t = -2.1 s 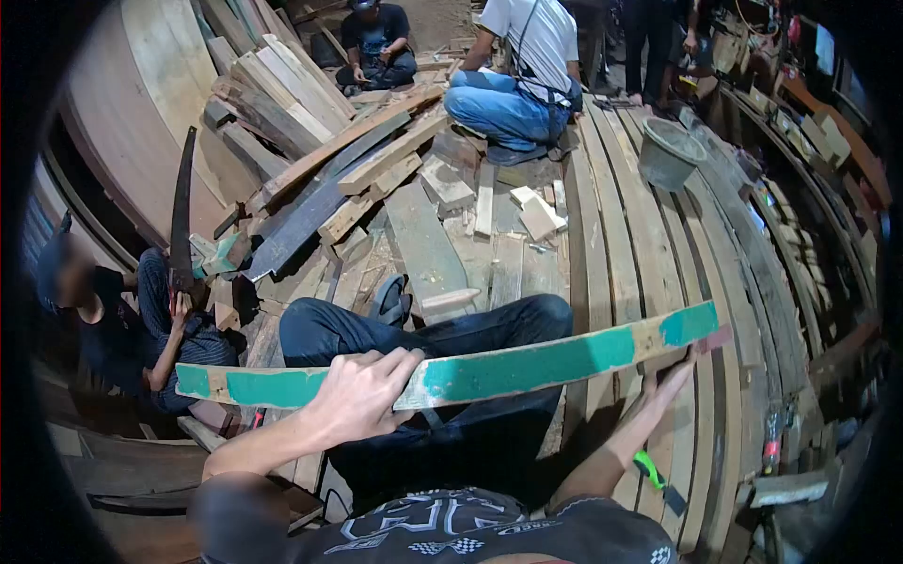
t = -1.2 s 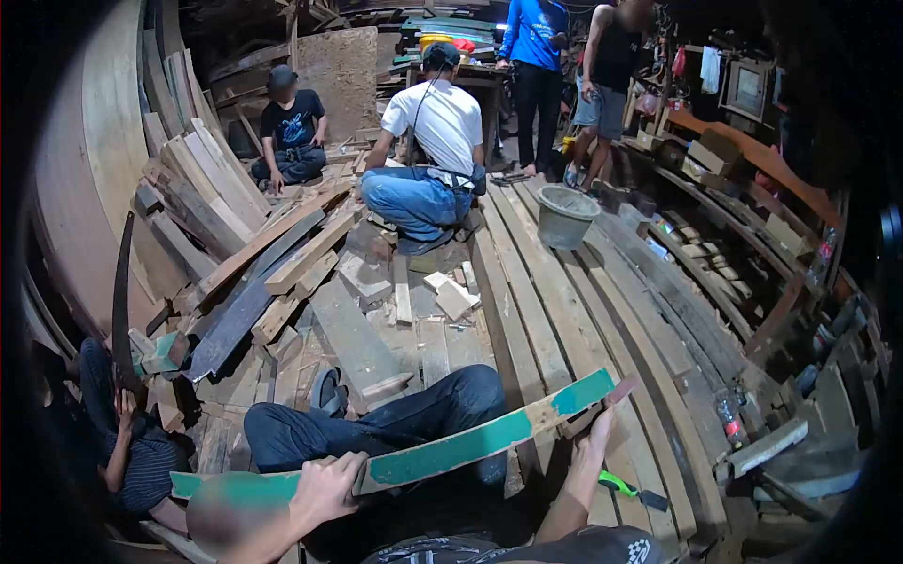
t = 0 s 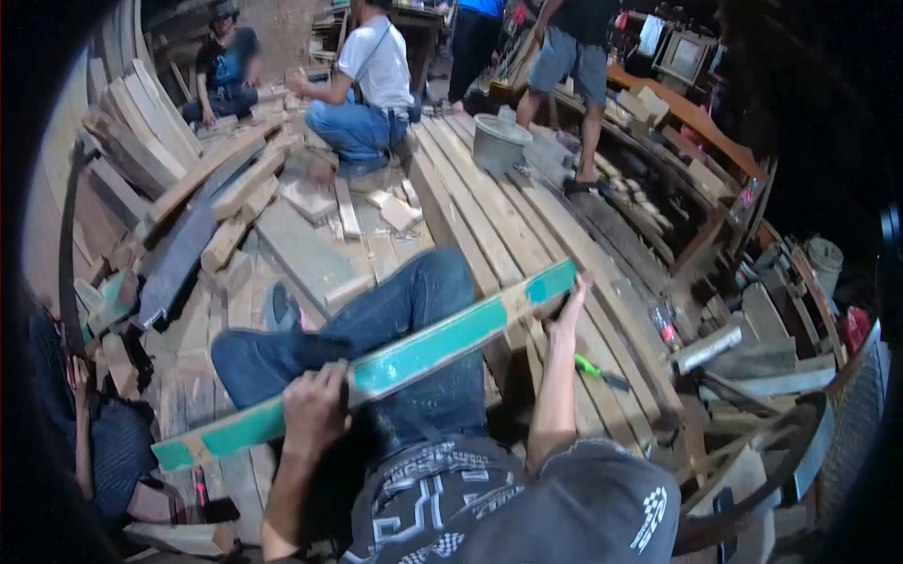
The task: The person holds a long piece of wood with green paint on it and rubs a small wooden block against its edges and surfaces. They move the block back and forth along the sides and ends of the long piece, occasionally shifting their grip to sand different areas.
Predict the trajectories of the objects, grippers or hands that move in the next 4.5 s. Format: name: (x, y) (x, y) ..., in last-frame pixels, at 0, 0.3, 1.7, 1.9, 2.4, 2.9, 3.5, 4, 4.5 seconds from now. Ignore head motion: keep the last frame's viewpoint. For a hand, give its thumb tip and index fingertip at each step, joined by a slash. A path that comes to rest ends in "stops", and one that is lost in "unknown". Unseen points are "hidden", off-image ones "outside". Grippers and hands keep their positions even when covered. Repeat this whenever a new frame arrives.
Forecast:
small wooden sanding block: (562, 302) (569, 309) (453, 338) (504, 305) (441, 344) (479, 327) (423, 366) (457, 342) (483, 328)
left hand: (344, 409)/(342, 366) (348, 412)/(343, 371) (357, 396)/(339, 367) (356, 397)/(338, 372) (355, 396)/(339, 374) (379, 379)/(365, 354) (391, 382)/(372, 352) (394, 384)/(370, 356) (390, 384)/(366, 358)
right hand: (579, 276)/(561, 268) (590, 279)/(566, 272) (470, 373)/(484, 330) (499, 337)/(524, 303) (458, 376)/(471, 338) (487, 359)/(498, 326) (441, 392)/(445, 349) (465, 369)/(470, 330) (485, 354)/(512, 314)

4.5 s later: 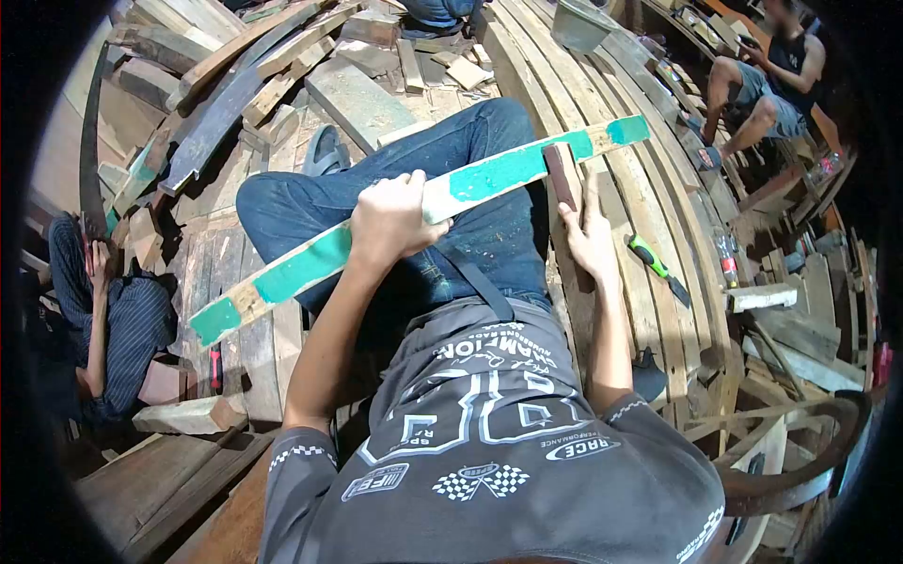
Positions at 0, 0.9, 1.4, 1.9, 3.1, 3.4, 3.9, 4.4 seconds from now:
long green-painted wooden plank: (430, 200) (433, 197) (426, 195) (443, 194) (428, 199) (427, 199) (426, 200) (449, 192)
small wooden sanding block: (562, 176) (555, 178) (542, 182) (556, 187) (514, 203) (567, 172) (510, 198) (513, 202)
right hand: (560, 206)/(596, 167) (550, 203)/(575, 183) (537, 209)/(560, 185) (551, 211)/(574, 191) (518, 234)/(534, 196) (556, 194)/(581, 172) (515, 229)/(530, 188) (513, 238)/(534, 185)

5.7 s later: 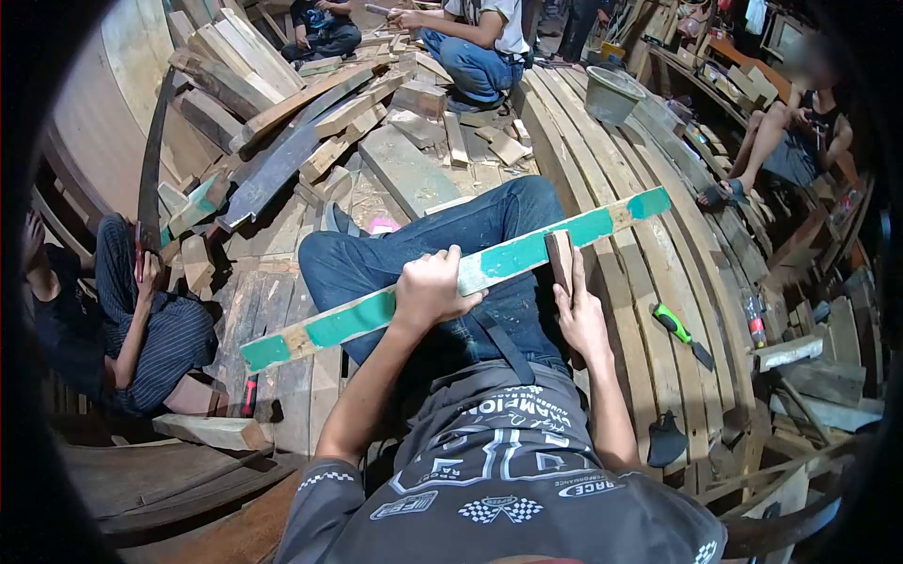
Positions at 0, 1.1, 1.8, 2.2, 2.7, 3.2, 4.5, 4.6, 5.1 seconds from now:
small wooden sanding block: (560, 261) (547, 252) (520, 268) (566, 243) (545, 252) (590, 247) (547, 254) (556, 257) (626, 225)
right hand: (556, 289)/(581, 247) (557, 278)/(561, 238) (524, 299)/(536, 251) (563, 270)/(583, 231) (550, 277)/(566, 235) (589, 271)/(606, 235) (556, 280)/(566, 240) (561, 281)/(569, 241) (618, 242)/(635, 216)

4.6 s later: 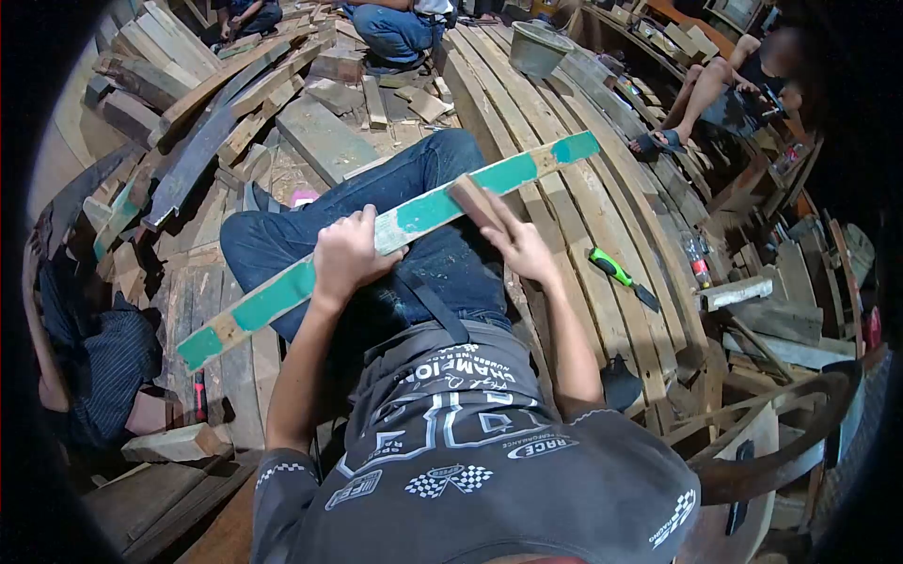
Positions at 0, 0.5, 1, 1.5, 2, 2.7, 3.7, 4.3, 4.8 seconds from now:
small wooden sanding block: (477, 206) (551, 170) (559, 164) (508, 192) (511, 198) (491, 208) (516, 204) (520, 186) (481, 206)
right hand: (485, 230)/(490, 188) (544, 187)/(560, 159) (551, 179)/(565, 153) (512, 216)/(526, 177) (517, 219)/(530, 180) (494, 230)/(497, 187) (509, 216)/(526, 201) (504, 202)/(518, 186) (480, 224)/(490, 197)

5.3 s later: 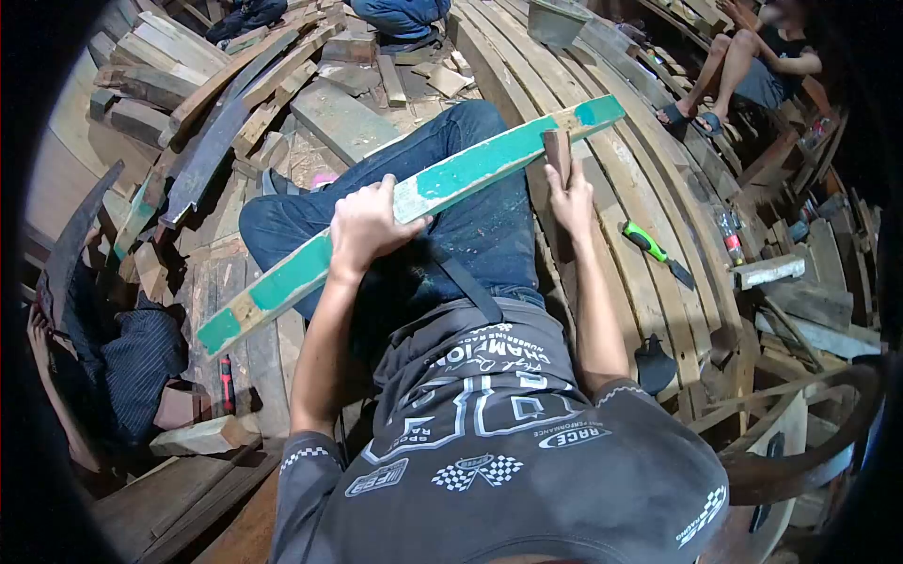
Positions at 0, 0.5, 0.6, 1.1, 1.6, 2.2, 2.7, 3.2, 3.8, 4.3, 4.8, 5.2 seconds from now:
long green-painted wooden plank: (409, 200) (408, 204) (407, 203) (409, 202) (410, 203) (408, 201) (409, 202) (408, 200) (405, 191) (402, 186) stops
small wooden sanding block: (557, 155) (526, 183) (542, 170) (529, 176) (543, 165) (512, 178) (549, 160) (526, 166) (530, 144) (488, 166) (518, 142) (532, 136)
left hand: (427, 220)/(390, 188) (428, 222)/(394, 183) (425, 221)/(396, 181) (428, 223)/(392, 182) (427, 222)/(392, 186) (428, 223)/(394, 182) (428, 220)/(393, 186) (426, 221)/(392, 183) (417, 208)/(385, 175) (404, 192)/(388, 170) stops
right hand: (545, 167)/(561, 156) (522, 200)/(530, 178) (534, 185)/(542, 167) (524, 192)/(533, 174) (535, 181)/(544, 161) (510, 198)/(518, 169) (538, 173)/(549, 158) (519, 182)/(537, 157) (517, 160)/(535, 144) (489, 180)/(504, 155) (510, 155)/(525, 143) (525, 145)/(544, 132)

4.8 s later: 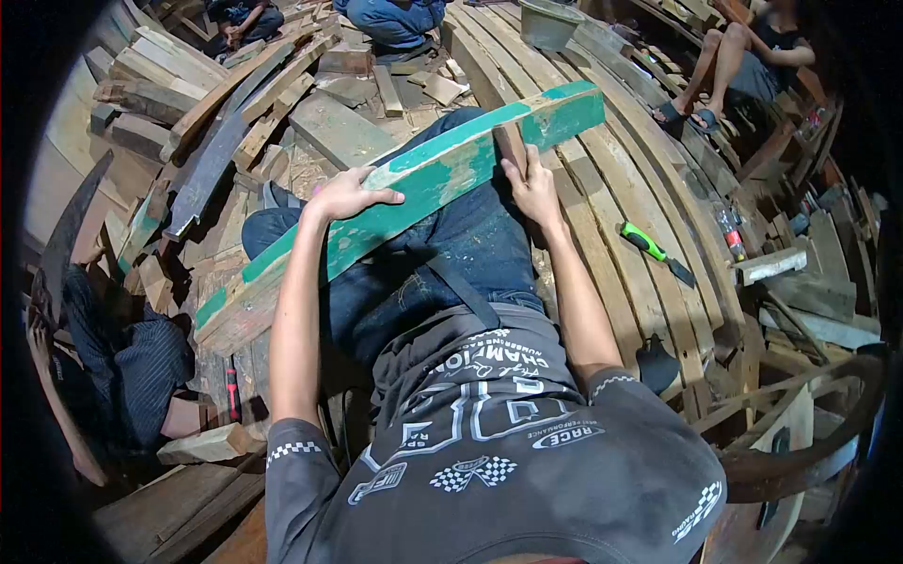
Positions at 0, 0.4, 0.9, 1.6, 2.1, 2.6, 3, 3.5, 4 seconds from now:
long green-painted wooden plank: (397, 193) (395, 194) (398, 192) (393, 197) (418, 206) (441, 231) (441, 224) (425, 224) (411, 227)
small wooden sanding block: (511, 148) (524, 141) (492, 156) (547, 128) (569, 137) (579, 163) (552, 172) (518, 194) (537, 164)
left hand: (397, 200)/(383, 177) (398, 201)/(382, 178) (400, 207)/(385, 180) (398, 212)/(380, 177) (407, 238)/(389, 202) (427, 259)/(404, 235) (426, 253)/(406, 228) (420, 245)/(406, 219) (413, 237)/(397, 217)
right hand: (503, 161)/(518, 148) (518, 151)/(536, 136) (490, 175)/(500, 147) (536, 140)/(556, 128) (546, 143)/(563, 129) (555, 170)/(580, 156) (545, 182)/(566, 169) (518, 210)/(528, 195) (538, 176)/(548, 174)

